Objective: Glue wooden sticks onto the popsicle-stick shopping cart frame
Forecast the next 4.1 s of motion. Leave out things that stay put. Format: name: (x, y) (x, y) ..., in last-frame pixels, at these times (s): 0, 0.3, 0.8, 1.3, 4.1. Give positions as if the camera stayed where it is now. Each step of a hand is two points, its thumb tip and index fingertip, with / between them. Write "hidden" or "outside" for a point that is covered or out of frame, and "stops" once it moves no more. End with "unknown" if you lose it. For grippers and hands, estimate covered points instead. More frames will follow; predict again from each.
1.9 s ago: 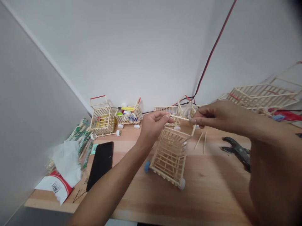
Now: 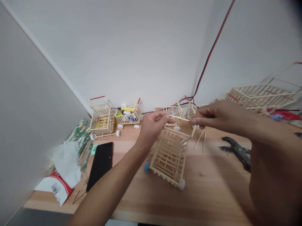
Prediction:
thin wooden stick: (182, 119) (181, 119) (182, 119) (182, 118) (153, 121)
left hand: (172, 115)/(172, 118) (170, 114)/(174, 117) (172, 113)/(173, 117) (171, 114)/(173, 118) (159, 121)/(161, 123)

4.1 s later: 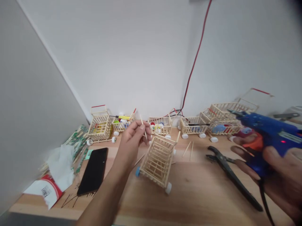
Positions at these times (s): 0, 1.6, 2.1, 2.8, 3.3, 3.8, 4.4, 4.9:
thin wooden stick: (143, 126) (145, 130) (145, 131) stops
left hand: (148, 126)/(149, 128) (153, 130)/(156, 128) stops

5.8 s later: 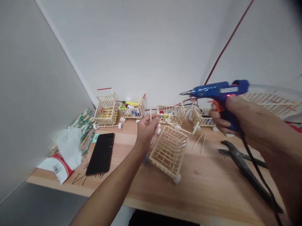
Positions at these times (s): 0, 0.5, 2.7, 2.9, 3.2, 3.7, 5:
thin wooden stick: (151, 117) (146, 113) (192, 141) (201, 140) (197, 119) (184, 117) (185, 113)
blue hot glue gun: (221, 93) (221, 77) hidden (287, 152) stops
left hand: (161, 118)/(162, 117) (149, 113)/(151, 114) (193, 139)/(191, 142) (205, 141)/(203, 145) (173, 122)/(174, 121) (168, 120)/(170, 118) (169, 119)/(171, 117)
right hand: (226, 96)/(217, 114) (217, 77)/(211, 93) unknown

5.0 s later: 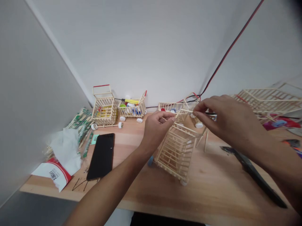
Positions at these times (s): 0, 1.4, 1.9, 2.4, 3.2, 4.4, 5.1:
left hand: (174, 119)/(176, 116) (178, 118)/(177, 118) (178, 118)/(177, 119) (178, 119)/(177, 119) (178, 117)/(178, 121) stops
right hand: (197, 112)/(199, 114) (196, 115)/(196, 118) (195, 115)/(196, 119) stops

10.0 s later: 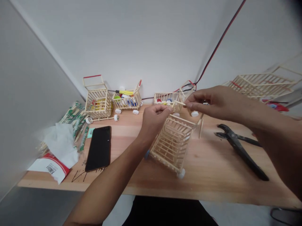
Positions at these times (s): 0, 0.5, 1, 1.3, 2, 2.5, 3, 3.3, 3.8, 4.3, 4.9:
left hand: (174, 109)/(172, 114) (174, 109)/(172, 114) (173, 109)/(171, 115) (172, 108)/(171, 114) (172, 108)/(171, 114) (173, 108)/(171, 114) (172, 109)/(171, 113) (172, 109)/(171, 113) (171, 107)/(171, 113) (163, 107)/(167, 112) (168, 112)/(170, 111)

